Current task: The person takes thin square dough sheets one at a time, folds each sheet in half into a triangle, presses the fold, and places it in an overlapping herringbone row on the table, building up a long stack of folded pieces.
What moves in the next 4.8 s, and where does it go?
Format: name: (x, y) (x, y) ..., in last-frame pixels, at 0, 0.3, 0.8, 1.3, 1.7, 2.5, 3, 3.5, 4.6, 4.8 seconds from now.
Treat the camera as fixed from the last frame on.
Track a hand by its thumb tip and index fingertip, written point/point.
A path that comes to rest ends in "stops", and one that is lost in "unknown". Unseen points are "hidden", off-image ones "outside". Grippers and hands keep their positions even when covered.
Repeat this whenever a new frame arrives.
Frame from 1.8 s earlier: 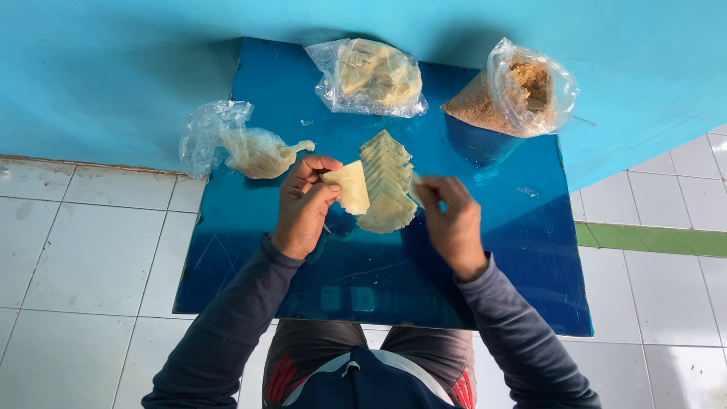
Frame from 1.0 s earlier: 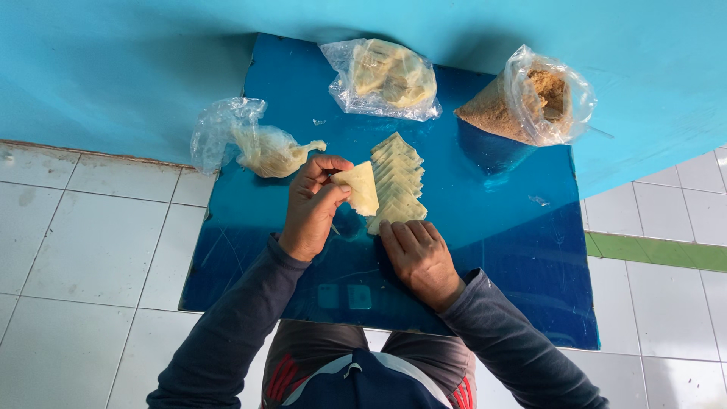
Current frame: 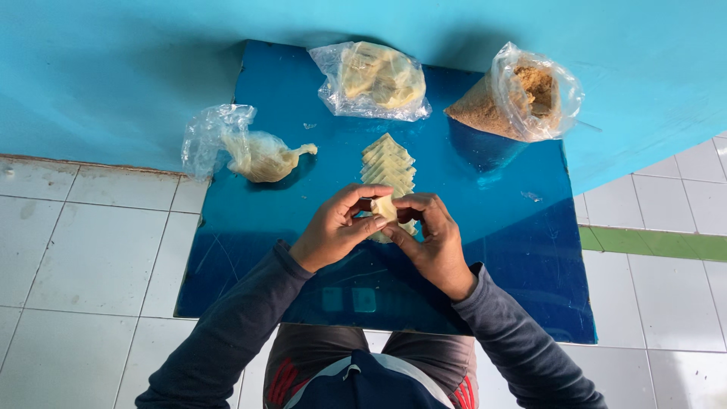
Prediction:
small stack of thin dough sheets: (384, 209) (380, 210) (375, 210) (376, 201) (347, 182) (354, 185) (380, 206) (385, 207) (376, 204) (352, 189)
thin dough sheet: hidden hidden hidden (420, 192) (399, 210) (390, 225) (385, 235) stops
thin dough sheet: hidden hidden hidden hidden hidden hidden hidden hidden (416, 200) (442, 194)
left hand: (382, 221)/(389, 193) (381, 222)/(386, 196) (382, 223)/(384, 198) (359, 201)/(360, 181) (335, 180)/(331, 159) (345, 184)/(343, 164) (380, 215)/(387, 192) (384, 221)/(390, 196) (360, 201)/(365, 185) (342, 185)/(341, 166)
right hand: (385, 232)/(397, 204) (390, 229)/(394, 210) (398, 226)/(393, 219) (444, 185)/(432, 177) (410, 211)/(405, 202) (390, 258)/(375, 236) (383, 232)/(397, 201) (399, 224)/(401, 208) (439, 192)/(432, 184) (453, 178)/(449, 173)

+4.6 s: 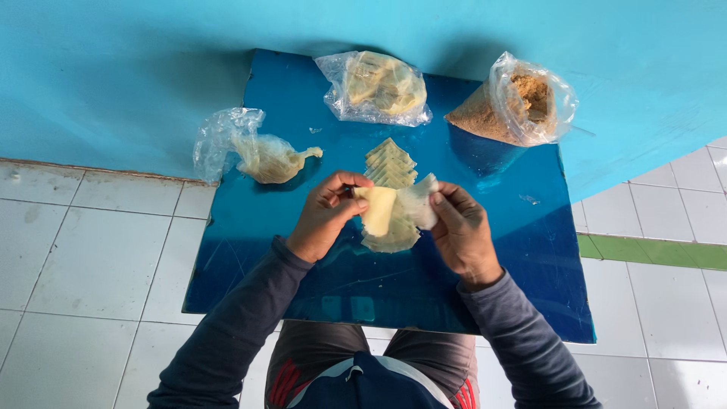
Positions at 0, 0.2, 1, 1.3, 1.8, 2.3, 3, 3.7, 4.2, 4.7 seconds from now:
small stack of thin dough sheets: (377, 208) (354, 192) (355, 193) (356, 193) (366, 200) (388, 214) (385, 218) (379, 210) (384, 219) (379, 223)
thin dough sheet: (417, 202) (442, 197) (390, 234) (390, 235) (386, 247) stops
left hand: (362, 204)/(367, 188) (344, 188)/(344, 170) (348, 190)/(347, 172) (348, 191)/(349, 174) (359, 199)/(362, 181) (382, 224)/(390, 202) (386, 232)/(385, 207) (381, 223)/(378, 201) (381, 224)/(381, 205) (372, 214)/(369, 202)
right hand: (439, 197)/(432, 188) (453, 183)/(449, 178) (391, 266)/(381, 244) (387, 269)/(377, 250) (380, 269)/(382, 244) (390, 230)/(399, 211) (398, 229)/(394, 219) (389, 241)/(391, 217) (407, 217)/(402, 210) (417, 208)/(409, 203)

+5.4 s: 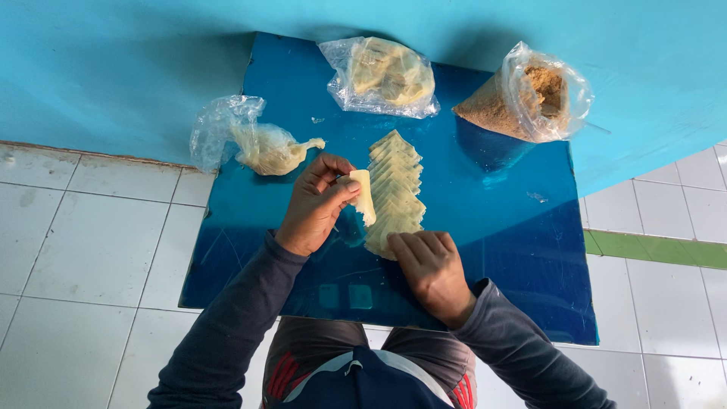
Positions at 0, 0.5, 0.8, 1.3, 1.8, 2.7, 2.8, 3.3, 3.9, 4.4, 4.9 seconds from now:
small stack of thin dough sheets: (362, 194) (361, 194) (361, 194) (391, 211) (391, 225) (371, 209) (366, 204) (366, 200) (367, 200) (393, 222) (394, 223)
thin dough sheet: hidden hidden hidden hidden hidden (445, 219) (444, 223) (393, 245) (393, 244) (387, 256) (387, 256)
left hand: (353, 183)/(348, 173) (353, 185)/(348, 174) (354, 185)/(349, 174) (379, 208)/(385, 199) (389, 219)/(394, 208) (364, 198)/(363, 190) (356, 193)/(354, 185) (357, 190)/(353, 182) (357, 191)/(354, 183) (385, 217)/(390, 206) (394, 235)/(400, 213)
right hand: (400, 259)/(393, 236) (388, 265)/(380, 244) (382, 267)/(375, 244) (398, 238)/(408, 210) (410, 226)/(406, 213) (465, 210)/(458, 206) (452, 216)/(451, 209) (391, 273)/(384, 244) (379, 268)/(381, 246) (403, 249)/(417, 224) (402, 241)/(405, 226)

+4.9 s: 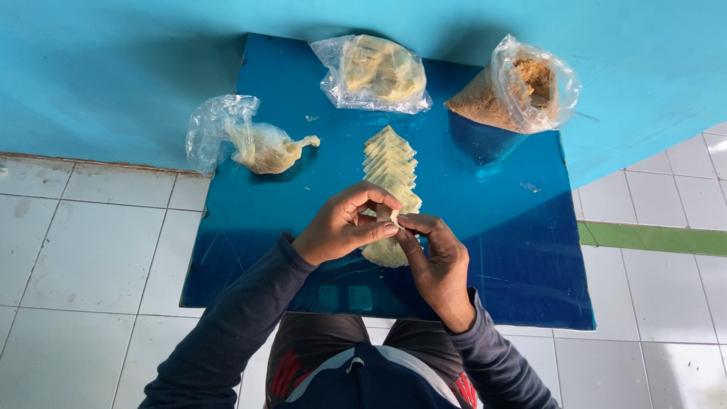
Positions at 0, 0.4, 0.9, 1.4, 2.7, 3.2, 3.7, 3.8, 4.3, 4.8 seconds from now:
left hand: (392, 230)/(396, 208) (386, 226)/(398, 209) (393, 227)/(398, 210) (390, 224)/(399, 210) (390, 223)/(394, 199) (383, 224)/(393, 202) (377, 218)/(389, 195) (377, 218)/(387, 196) (382, 216)/(387, 199) (385, 242)/(392, 231)
right hand: (400, 236)/(402, 221) (399, 238)/(404, 225) (395, 239)/(399, 222) (400, 233)/(401, 223) (399, 232)/(397, 222) (404, 233)/(400, 223) (401, 234)/(396, 220) (396, 237)/(396, 221) (407, 224)/(405, 218) (398, 246)/(397, 235)

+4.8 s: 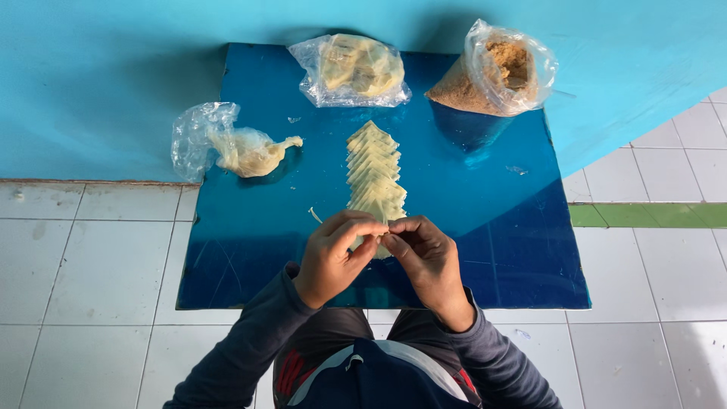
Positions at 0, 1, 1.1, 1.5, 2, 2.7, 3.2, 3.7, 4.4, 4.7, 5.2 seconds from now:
small stack of thin dough sheets: (382, 225) (366, 263) (369, 268) (374, 287) (367, 297) (366, 302) (363, 286) (378, 294) (324, 267) (324, 276) (323, 277)
thin dough sheet: hidden hidden hidden hidden hidden hidden hidden hidden (426, 269) (449, 232) (444, 229)
left hand: (377, 236)/(382, 225) (360, 269)/(350, 265) (361, 276)/(352, 271) (359, 294)/(355, 289) (351, 300)/(343, 292) (349, 304)/(344, 297) (344, 286)/(335, 277) (373, 306)/(376, 274) (316, 280)/(308, 263) (310, 279)/(298, 261) (307, 284)/(295, 261)
right hand: (391, 239)/(390, 229) (390, 261)/(381, 258) (393, 253)/(382, 246) (376, 268)/(369, 247) (373, 281)/(368, 264) (375, 284)/(374, 272) (379, 278)/(391, 272) (380, 282)/(396, 286) (445, 257)/(448, 248) (473, 233)/(477, 219) (444, 242)/(443, 235)

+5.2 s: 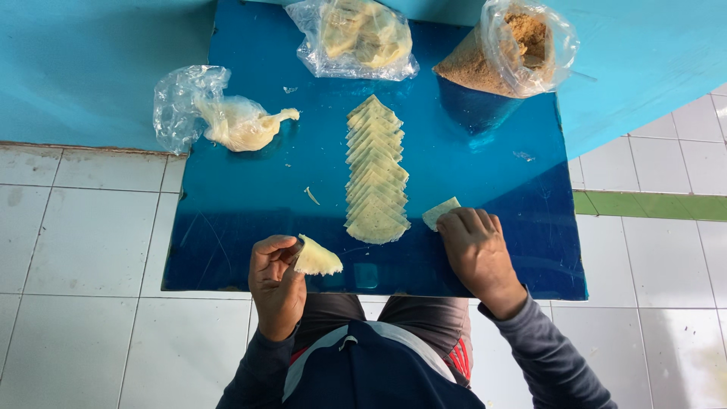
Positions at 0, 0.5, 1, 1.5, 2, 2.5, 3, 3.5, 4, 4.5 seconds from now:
small stack of thin dough sheets: (316, 258) (313, 258) (311, 259) (313, 261) (320, 263) (329, 268) (331, 265) (334, 265) (334, 264) (341, 260)
thin dough sheet: (442, 214) (446, 208) (475, 203) (485, 221) (398, 221) (381, 229) (379, 229) (383, 226) (387, 231) (383, 236)
left hand: (300, 265)/(288, 241) (298, 264)/(285, 241) (296, 263)/(283, 242) (297, 266)/(286, 243) (303, 267)/(292, 246) (315, 271)/(305, 250) (317, 269)/(306, 248) (322, 268)/(311, 246) (323, 269)/(312, 247) (329, 261)/(321, 242)
right hand: (442, 226)/(441, 220) (456, 211)/(457, 206) (504, 204)/(494, 199) (501, 206)/(494, 203) (397, 229)/(385, 207) (387, 252)/(378, 230) (384, 234)/(384, 223) (385, 249)/(374, 234) (389, 258)/(379, 244) (385, 257)/(389, 236)

